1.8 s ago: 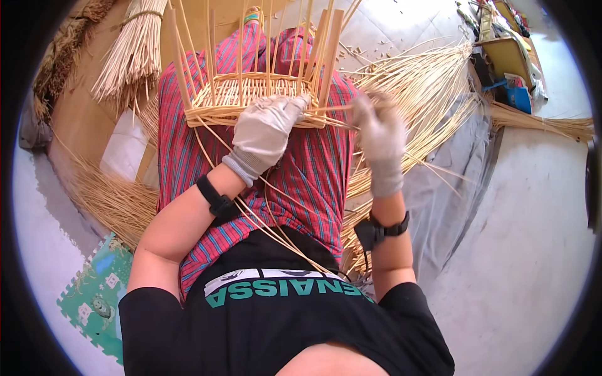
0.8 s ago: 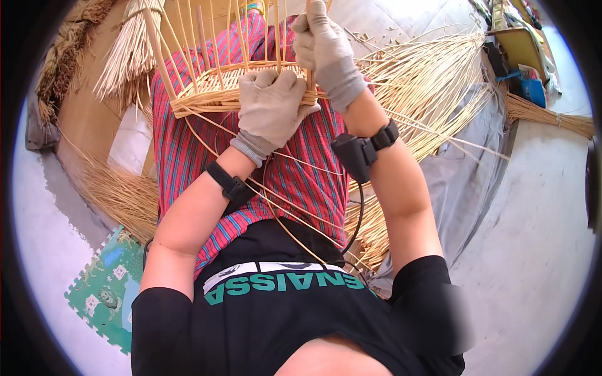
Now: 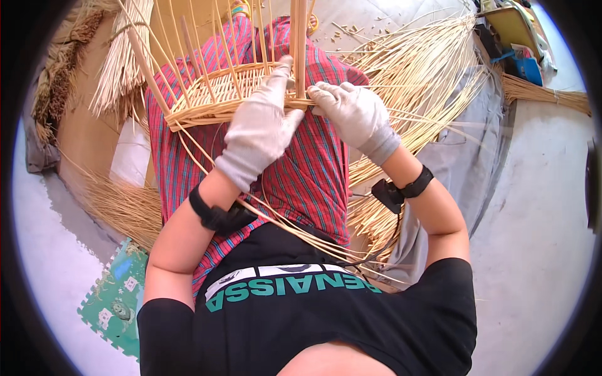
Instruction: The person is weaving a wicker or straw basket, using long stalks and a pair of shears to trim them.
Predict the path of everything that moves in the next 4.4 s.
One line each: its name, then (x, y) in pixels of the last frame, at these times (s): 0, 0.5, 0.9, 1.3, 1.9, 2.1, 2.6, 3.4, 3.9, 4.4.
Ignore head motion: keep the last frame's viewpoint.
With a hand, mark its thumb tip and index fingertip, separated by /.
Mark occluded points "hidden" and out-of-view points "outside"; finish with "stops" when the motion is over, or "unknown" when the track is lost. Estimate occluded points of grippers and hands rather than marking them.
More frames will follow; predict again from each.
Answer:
wicker basket with upright stakes: (235, 94) (239, 89) (238, 89) (221, 100) (239, 84) (238, 77) (211, 66) (233, 78) (230, 84) (232, 89)
left hand: (295, 111)/(291, 70) (297, 102)/(300, 78) (294, 106)/(299, 86) (266, 132)/(257, 110) (195, 98)/(198, 83) (188, 98)/(192, 86) (185, 110)/(177, 99) (195, 106)/(191, 91) (202, 116)/(195, 106) (209, 111)/(197, 107)
right hand: (318, 108)/(316, 91) (323, 102)/(336, 90) (302, 81)/(305, 46) (289, 129)/(293, 112) (268, 109)/(268, 83) (312, 94)/(328, 54) (487, 82)/(489, 81) (254, 117)/(269, 84) (251, 89)/(254, 84) (225, 90)/(215, 58)

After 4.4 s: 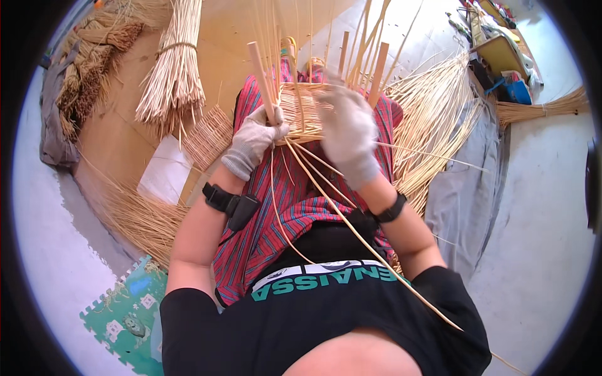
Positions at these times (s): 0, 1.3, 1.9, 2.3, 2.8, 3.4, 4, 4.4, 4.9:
left hand: (290, 127)/(279, 122) (300, 120)/(281, 122) (300, 113)/(281, 121) (288, 147)/(279, 124) (294, 131)/(274, 118) (292, 133)/(271, 119) (331, 142)/(340, 125) (325, 139)/(336, 121) (327, 135)/(335, 120)
right hand: (323, 109)/(324, 83) (324, 104)/(322, 72) (316, 130)/(305, 99) (331, 152)/(327, 113) (334, 74)/(340, 31) (331, 88)/(339, 33) (329, 70)/(334, 72) (352, 146)/(349, 139) (388, 134)/(388, 133)

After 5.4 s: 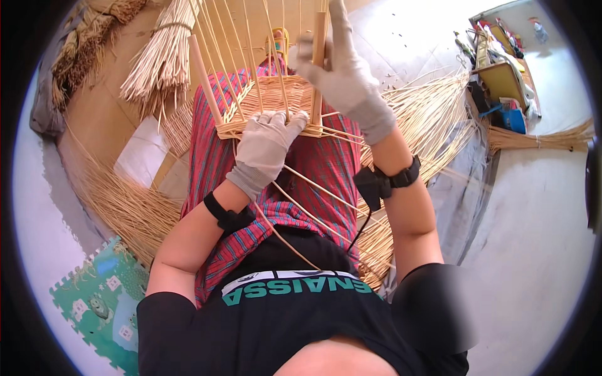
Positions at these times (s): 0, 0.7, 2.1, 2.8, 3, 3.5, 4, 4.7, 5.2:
wicker basket with upright stakes: (271, 103) (269, 106) (310, 129) (300, 129) (306, 130) (296, 129) (290, 129) (299, 132) (301, 125)
left hand: (287, 134)/(302, 113) (299, 121)/(303, 91) (279, 143)/(277, 129) (259, 129)/(262, 115) (260, 126)/(261, 115) (263, 127)/(256, 121) (272, 122)/(251, 121) (276, 135)/(252, 122) (271, 128)/(241, 90)
right hand: (300, 63)/(326, 13) (320, 134)/(319, 128) (337, 161)/(343, 145) (290, 122)/(298, 103) (276, 91)/(277, 65) (308, 102)/(330, 74) (298, 112)/(300, 90) (317, 99)/(318, 84) (359, 143)/(365, 128)

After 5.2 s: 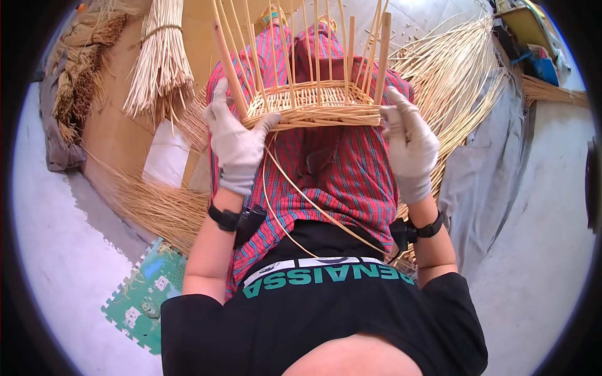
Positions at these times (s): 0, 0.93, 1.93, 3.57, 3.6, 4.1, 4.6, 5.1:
wicker basket with upright stakes: (312, 105) (323, 98) (335, 88) (314, 101) stops
red-handled shears: hidden hidden (413, 143) (346, 125) (347, 125) (344, 139) (397, 129) (395, 147)
bunch of thin wicker strands: (310, 202) (310, 202) (310, 202) (362, 198) (367, 198) (378, 207) (306, 209) (303, 207)
left hand: (278, 115)/(235, 84) (340, 116)/(355, 90) (370, 124)/(385, 97) (339, 166)/(358, 150) (342, 166)/(361, 149) (346, 196)/(359, 186) (290, 114)/(301, 81) (262, 102)/(271, 71)
right hand: (382, 118)/(387, 98) (421, 118)/(433, 112) (420, 158)/(413, 157) (356, 147)/(366, 113) (356, 148)/(367, 114) (359, 155)/(362, 128) (391, 131)/(385, 123) (378, 160)/(407, 139)

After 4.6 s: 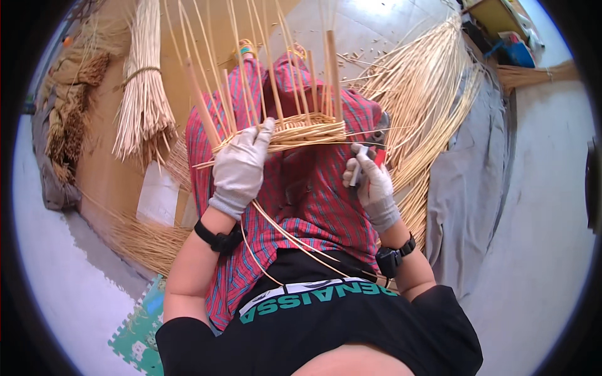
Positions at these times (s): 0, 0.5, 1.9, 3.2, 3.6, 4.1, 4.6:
wicker basket with upright stakes: (282, 134) (279, 133) (276, 135) outside (465, 117) (290, 103) (289, 123)
red-handled shears: (369, 152) (369, 169) (373, 152) (370, 126) (373, 126) (375, 126) (396, 147)
left hand: (264, 151)/(269, 119) (234, 143)/(239, 114) (201, 143)/(192, 124) unknown
right hand: (362, 155)/(356, 147) (353, 184)/(381, 160) (363, 175)/(391, 149) (345, 147)/(336, 119) (495, 69)/(483, 57) (373, 108)/(368, 119) (389, 141)/(383, 141)

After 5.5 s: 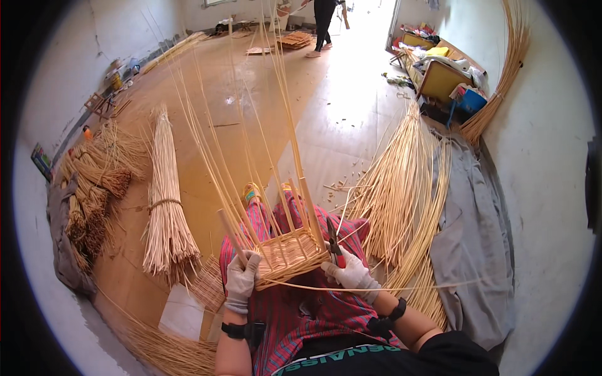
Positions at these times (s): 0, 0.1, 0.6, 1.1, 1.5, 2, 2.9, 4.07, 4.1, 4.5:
red-handled shears: (334, 246) (334, 247) (337, 247) (308, 281) (302, 280) (305, 285) (295, 276) (340, 267) (340, 268) (346, 269)
long wicker stalk: (372, 290) (372, 290) (372, 290) (362, 320) (366, 318) (362, 302) (366, 316) (301, 306) stops
left hand: (256, 256)/(258, 261) (258, 255)/(259, 259) (286, 275)/(286, 259) (317, 321)/(332, 312) (315, 319)/(330, 312) (308, 309)/(326, 298) (322, 317)/(331, 313) (306, 253)/(307, 232) stops
right hand: (323, 266)/(324, 248) (323, 266)/(325, 248) (328, 266)/(335, 237) (319, 296)/(321, 266) (311, 294)/(315, 270) (313, 297)/(315, 279) (308, 285)/(311, 267) (339, 284)/(354, 255) (337, 284)/(352, 256) (339, 280)/(348, 268)

